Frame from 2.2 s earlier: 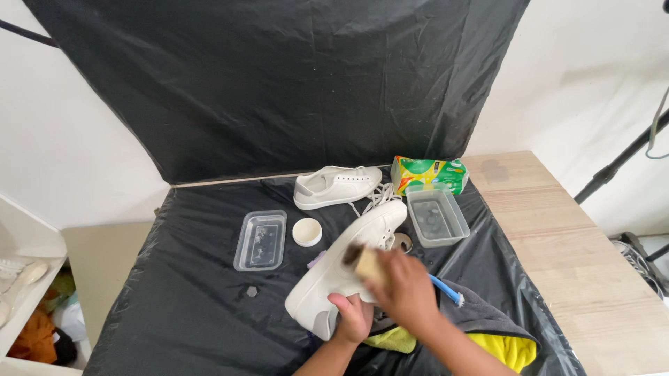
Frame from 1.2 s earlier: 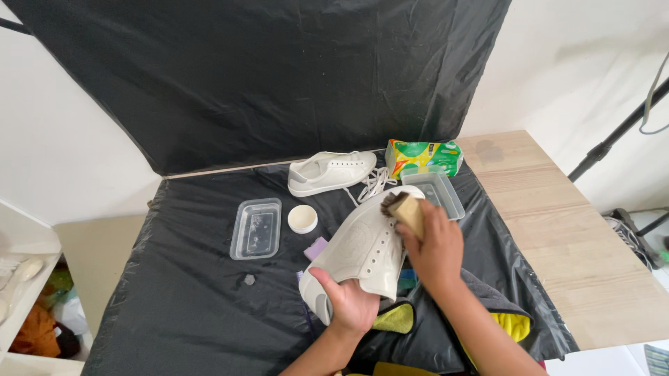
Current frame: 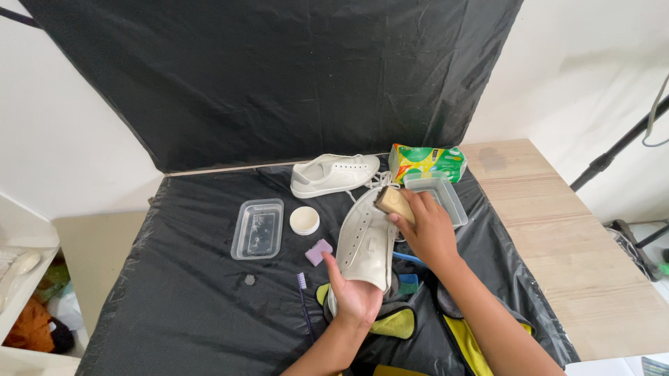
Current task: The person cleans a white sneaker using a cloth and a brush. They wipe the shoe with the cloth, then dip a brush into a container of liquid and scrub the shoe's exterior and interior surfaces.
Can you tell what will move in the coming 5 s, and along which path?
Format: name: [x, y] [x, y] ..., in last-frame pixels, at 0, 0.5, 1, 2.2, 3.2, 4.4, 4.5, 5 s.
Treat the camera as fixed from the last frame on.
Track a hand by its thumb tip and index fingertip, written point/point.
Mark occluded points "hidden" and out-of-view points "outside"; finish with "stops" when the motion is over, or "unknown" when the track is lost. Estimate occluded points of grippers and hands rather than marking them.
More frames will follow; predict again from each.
white sneaker: [364, 245] [357, 228] [361, 232] [343, 226] [339, 230] [350, 240] stops
wooden bristle brush: [395, 204] [375, 217] [358, 271] [355, 267] [353, 260] [380, 186] [348, 218] [358, 201]
left hand: [324, 257]/[363, 231] [326, 240]/[356, 220] [327, 247]/[361, 241] [306, 244]/[341, 226] [304, 246]/[335, 230] [342, 258]/[357, 240] [340, 256]/[353, 237] [334, 252]/[350, 233]
right hand: [391, 223]/[401, 201] [373, 239]/[381, 210] [355, 282]/[360, 253] [353, 279]/[361, 253] [351, 273]/[358, 248] [371, 206]/[387, 183] [352, 226]/[361, 200] [356, 220]/[368, 195]

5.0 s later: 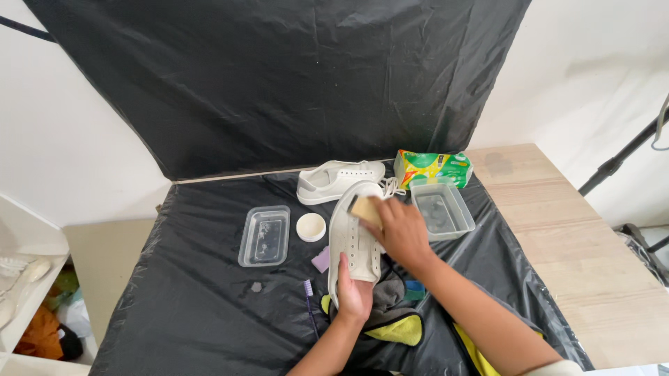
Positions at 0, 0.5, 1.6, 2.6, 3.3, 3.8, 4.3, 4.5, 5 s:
white sneaker: [355, 244] [357, 245] [356, 240] [344, 234] [341, 233] [351, 254] [351, 256] [354, 251] [368, 265]
wooden bristle brush: [366, 210] [374, 203] [365, 266] [362, 250] [367, 192] [375, 210] [360, 247] [347, 260] [277, 219]
left hand: [342, 260]/[357, 242] [343, 261]/[357, 243] [328, 261]/[355, 244] [311, 244]/[339, 232] [321, 243]/[342, 228] [304, 249]/[351, 235] [306, 258]/[352, 246] [308, 258]/[353, 250] [359, 269]/[368, 265]
right hand: [364, 228]/[375, 204] [371, 224]/[383, 200] [364, 280]/[375, 256] [362, 266]/[364, 245] [363, 211]/[373, 195] [370, 234]/[377, 207] [362, 267]/[365, 241] [353, 276]/[354, 253] [276, 227]/[280, 212]

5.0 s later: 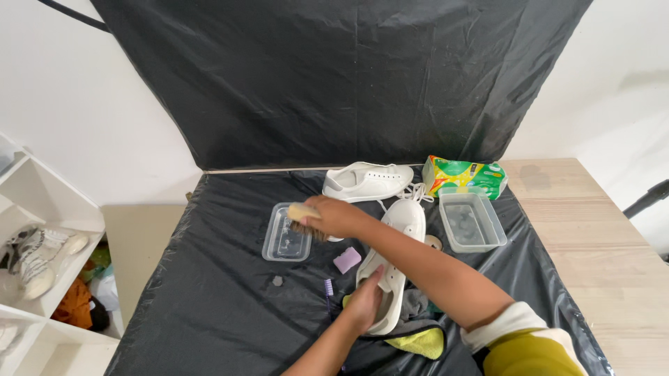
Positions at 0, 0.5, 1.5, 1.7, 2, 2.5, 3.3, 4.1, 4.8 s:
white sneaker: [391, 269] [396, 252] [381, 265] [379, 261] [376, 265] [379, 259] [379, 261] [378, 263] [385, 261]
wooden bristle brush: [304, 216] [288, 231] [370, 212] [377, 294] [393, 247] [371, 296] [402, 236] [392, 269] [393, 277]
left hand: [382, 273]/[391, 269] [380, 277]/[390, 268] [362, 267]/[379, 256] [349, 259]/[380, 255] [335, 259]/[377, 253] [335, 258]/[377, 252] [339, 263]/[380, 253] [343, 235]/[391, 241] [350, 241]/[398, 245]
right hand: [303, 224]/[307, 210] [288, 242]/[290, 230] [376, 214]/[361, 206] [381, 306]/[380, 274] [390, 274]/[398, 248] [372, 303]/[381, 275] [396, 257]/[412, 236] [378, 297]/[382, 276] [382, 296]/[390, 277]

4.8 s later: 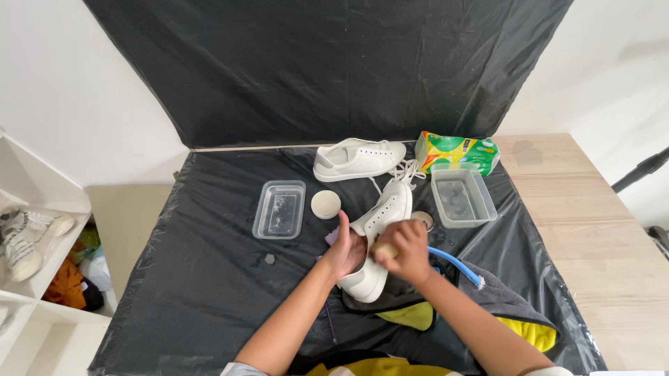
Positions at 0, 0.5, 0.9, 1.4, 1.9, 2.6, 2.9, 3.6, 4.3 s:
white sneaker: [376, 236] [379, 233] [379, 232] [378, 238] [377, 235] [377, 237] [380, 238] [389, 227] [390, 224]
wooden bristle brush: [385, 252] [360, 303] [370, 294] [400, 243] [413, 239] [401, 201] [433, 189] [278, 211] [271, 181]
left hand: [342, 216]/[389, 220] [340, 218]/[386, 223] [342, 214]/[389, 223] [352, 219]/[390, 229] [355, 238]/[387, 234] [354, 252]/[387, 243] [379, 258]/[388, 256] [409, 269]/[402, 252] [409, 267]/[406, 250]
right hand: [373, 271]/[381, 252] [353, 319]/[360, 291] [360, 312]/[370, 288] [415, 236]/[403, 238] [409, 250]/[414, 224] [399, 227]/[408, 198] [443, 191]/[427, 186] [274, 222]/[276, 203] [274, 200]/[276, 175]

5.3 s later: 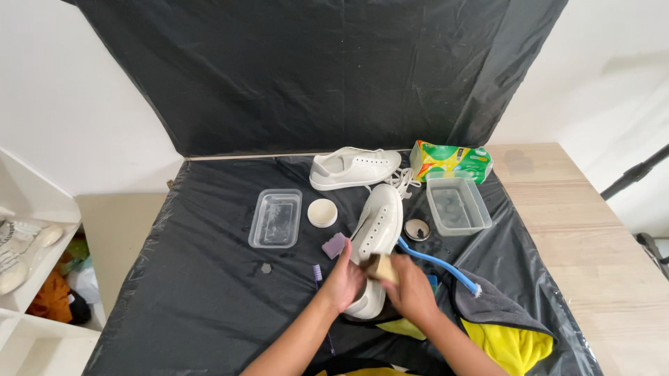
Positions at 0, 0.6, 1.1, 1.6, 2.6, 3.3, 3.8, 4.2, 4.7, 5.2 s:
wooden bristle brush: [382, 268] [364, 260] [390, 227] [374, 260] [400, 206] [377, 205] [399, 188] [397, 251] [382, 246] [389, 222]
left hand: [347, 244]/[378, 243] [325, 242]/[364, 235] [336, 261]/[367, 248] [343, 266]/[378, 258] [360, 267]/[379, 261] [390, 273]/[394, 289] [392, 272]/[401, 268] [369, 257]/[386, 256] [354, 259]/[376, 252] [357, 262]/[375, 257]
right hand: [384, 283]/[393, 261] [363, 278]/[367, 252] [389, 248]/[399, 228] [378, 270]/[388, 246] [398, 230]/[411, 212] [380, 218]/[391, 194] [395, 210]/[407, 188] [396, 266]/[407, 244] [384, 261]/[392, 237] [388, 243]/[399, 221]

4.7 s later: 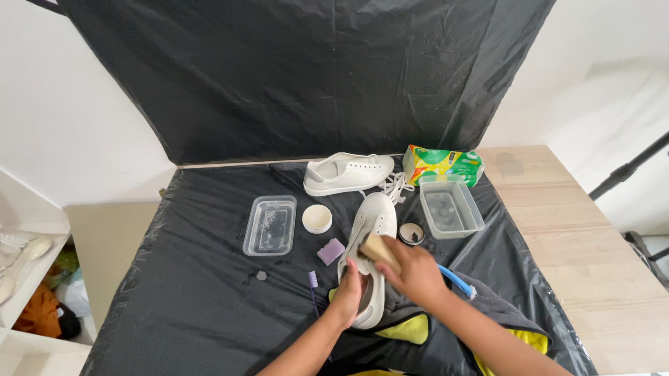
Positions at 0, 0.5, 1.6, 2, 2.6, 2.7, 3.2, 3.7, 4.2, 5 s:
white sneaker: [368, 259] [367, 259] [361, 257] [360, 251] [362, 261] [366, 260] [362, 260] [356, 261] [362, 294] [363, 297]
wooden bristle brush: [378, 251] [385, 226] [382, 216] [371, 270] [389, 254] [394, 257] [415, 268] [430, 268] [329, 204] [263, 208]
left hand: [350, 264]/[372, 257] [354, 267]/[372, 261] [328, 261]/[363, 249] [328, 256]/[361, 243] [362, 258]/[368, 260] [370, 283]/[371, 268] [371, 319]/[354, 315] [357, 274]/[348, 268] [361, 320]/[361, 309] [372, 332]/[374, 321]
right hand: [381, 266]/[388, 241] [384, 248]/[395, 225] [380, 237]/[392, 221] [370, 285]/[382, 264] [389, 270]/[395, 252] [402, 265]/[400, 250] [428, 275]/[419, 260] [447, 275]/[437, 250] [336, 220]/[330, 197] [265, 221]/[264, 201]

